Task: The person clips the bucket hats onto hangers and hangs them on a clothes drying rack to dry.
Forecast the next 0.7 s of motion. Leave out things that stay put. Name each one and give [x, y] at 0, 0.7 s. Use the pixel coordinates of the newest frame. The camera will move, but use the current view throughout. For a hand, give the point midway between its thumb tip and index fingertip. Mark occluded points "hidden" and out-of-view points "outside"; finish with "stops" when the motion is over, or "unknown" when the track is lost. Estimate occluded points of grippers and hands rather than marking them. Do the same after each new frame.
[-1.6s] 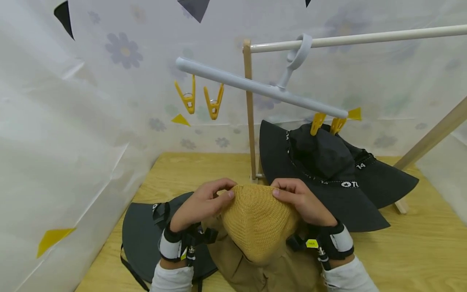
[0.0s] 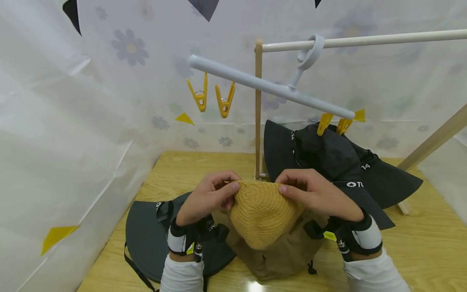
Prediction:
tan woven bucket hat: [266, 230] [251, 222]
right hand: [280, 190] [238, 119]

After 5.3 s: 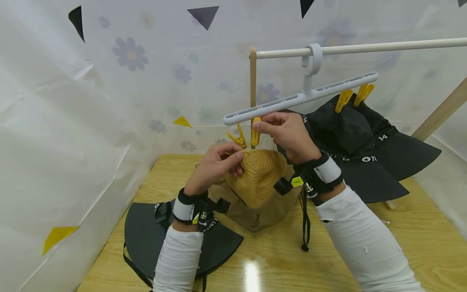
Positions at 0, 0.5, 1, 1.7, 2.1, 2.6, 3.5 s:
tan woven bucket hat: [257, 188] [258, 186] [260, 185] [259, 183] [258, 181] [259, 179] [261, 177]
left hand: [247, 156] [249, 155] [249, 154] [249, 151] [249, 145] [249, 143] [243, 137]

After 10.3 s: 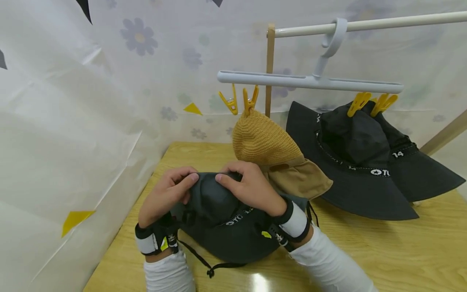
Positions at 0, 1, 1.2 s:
right hand: [218, 178] [226, 119] [226, 115]

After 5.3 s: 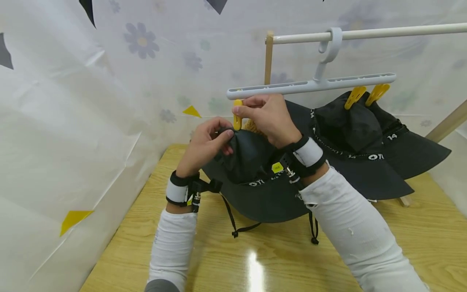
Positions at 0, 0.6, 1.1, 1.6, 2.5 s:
left hand: [236, 131] [237, 130] [236, 126] [237, 124] [232, 119]

